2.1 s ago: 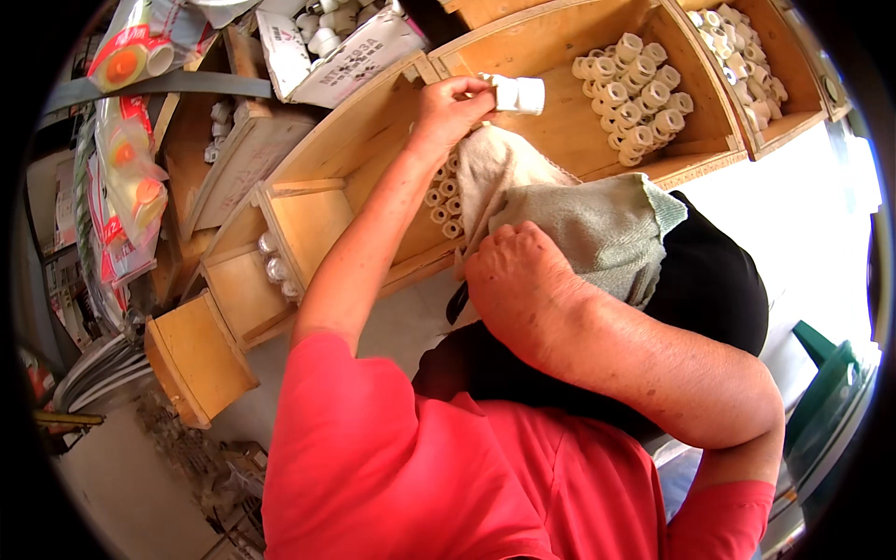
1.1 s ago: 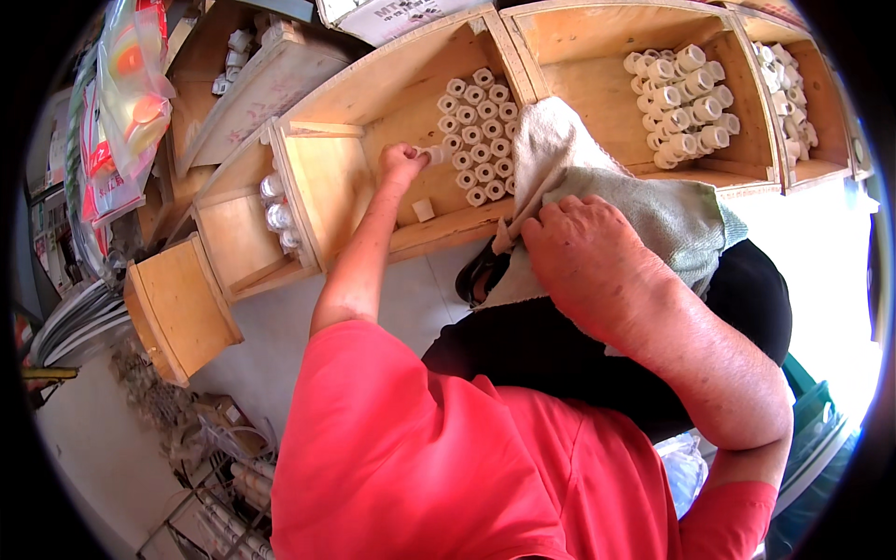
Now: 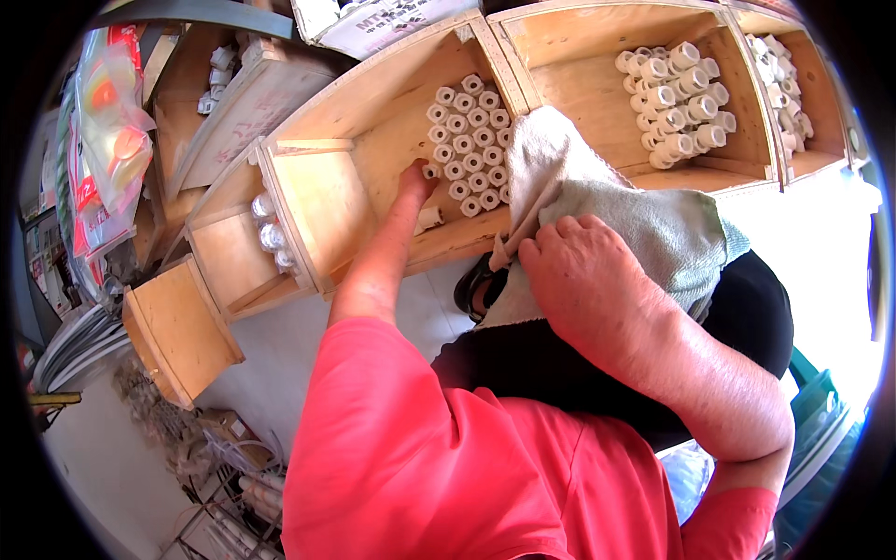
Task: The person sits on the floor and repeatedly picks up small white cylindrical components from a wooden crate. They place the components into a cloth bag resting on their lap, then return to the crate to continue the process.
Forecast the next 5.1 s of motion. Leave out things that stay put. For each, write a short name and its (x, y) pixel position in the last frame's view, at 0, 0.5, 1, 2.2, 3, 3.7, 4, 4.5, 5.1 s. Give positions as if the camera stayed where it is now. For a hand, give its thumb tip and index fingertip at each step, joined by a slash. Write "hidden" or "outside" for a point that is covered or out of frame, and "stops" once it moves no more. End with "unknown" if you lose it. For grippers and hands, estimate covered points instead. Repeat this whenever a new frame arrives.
white plastic pipe fitting: (414, 223) (414, 223) (414, 223) (414, 223) (414, 224) (416, 178) (418, 181) (404, 115) (407, 114)
white plastic pipe fitting: (430, 217) (430, 217) (430, 217) (426, 142) (422, 124) stops
white plastic pipe fitting: (431, 171) (408, 118) (424, 105) stops
left hand: (438, 179)/(424, 161) (409, 128)/(402, 122) (416, 136)/(413, 131) (418, 140)/(409, 141) (422, 219)/(404, 215) (424, 186)/(410, 170) (423, 188)/(409, 173) (402, 125)/(400, 118) (420, 168)/(420, 161)

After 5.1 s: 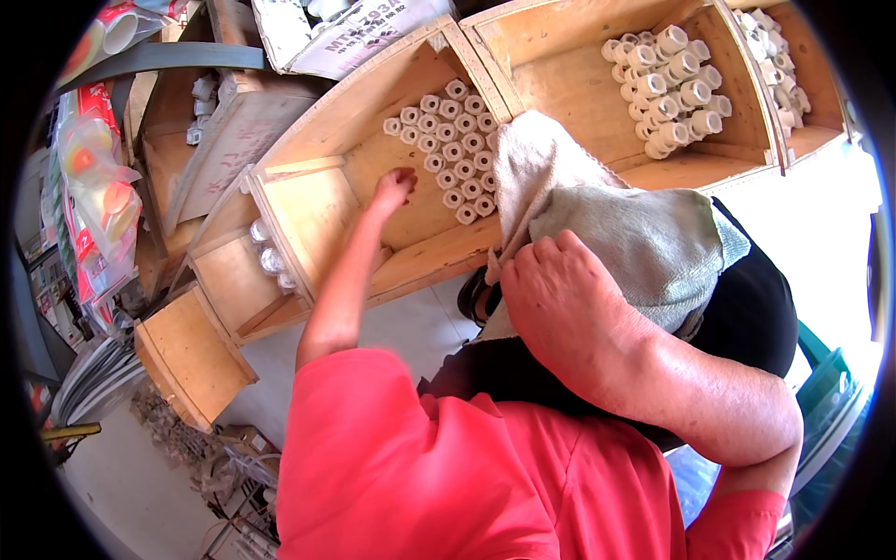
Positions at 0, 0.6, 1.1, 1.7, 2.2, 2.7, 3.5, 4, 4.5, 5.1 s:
left hand: (413, 178)/(413, 170) (438, 238)/(436, 243) (435, 236)/(437, 243) (433, 236)/(434, 242) (433, 236)/(433, 241) (433, 235)/(435, 243) (434, 236)/(435, 243) (434, 235)/(434, 241) (433, 236)/(433, 240) (432, 224)/(440, 222)
right hand: (543, 308)/(539, 285) (546, 289)/(544, 275) (547, 290)/(545, 279) (545, 295)/(538, 276) (545, 293)/(538, 276) (543, 291)/(537, 270) (549, 297)/(539, 270) (548, 290)/(541, 270) (545, 295)/(539, 273) (530, 303)/(533, 285)

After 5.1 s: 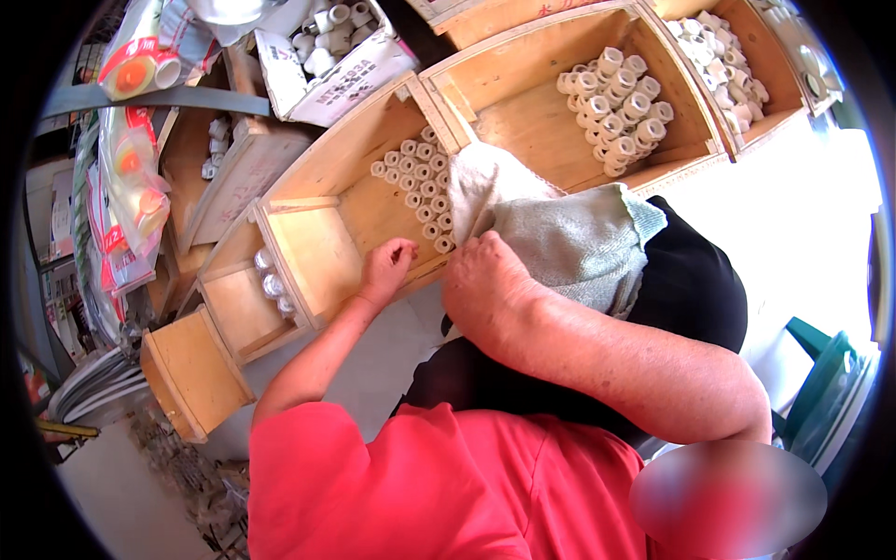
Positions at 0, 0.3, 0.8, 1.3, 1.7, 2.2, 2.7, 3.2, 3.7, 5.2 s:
white plastic pipe fitting: hidden hidden hidden hidden (594, 90) (580, 81) (401, 140) (392, 202) (410, 224) hidden
white plastic pipe fitting: hidden hidden hidden hidden hidden (587, 102) (481, 87) (577, 152) stops
left hand: (408, 250)/(416, 249) (483, 143)/(490, 138) (581, 114)/(594, 95) (592, 110)/(600, 97) (593, 120)/(597, 100) (589, 104)/(587, 96) (385, 150)/(383, 143) (393, 208)/(387, 205) (407, 224)/(405, 226) (620, 149)/(618, 139)
right hand: (474, 296)/(478, 283) (477, 310)/(478, 291) (470, 346)/(468, 311) (467, 368)/(459, 311) (472, 366)/(462, 310) (489, 336)/(487, 310) (491, 317)/(486, 296) (491, 298)/(491, 289) (489, 307)/(487, 291) (482, 359)/(465, 301)

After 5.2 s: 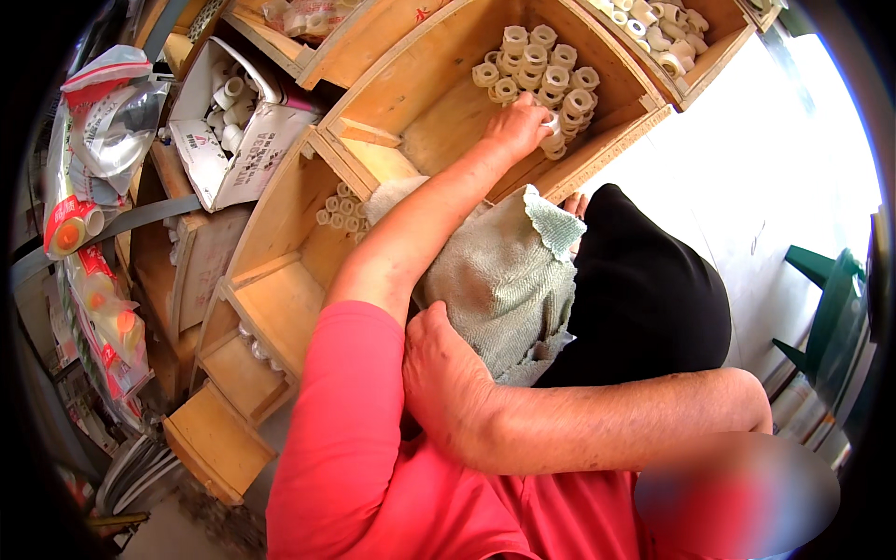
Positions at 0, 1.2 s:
white plastic pipe fitting: (550, 123) (382, 292)
left hand: (551, 132)/(546, 122) (385, 283)/(384, 288)
right hand: (432, 402)/(406, 349) (429, 343)/(430, 330)

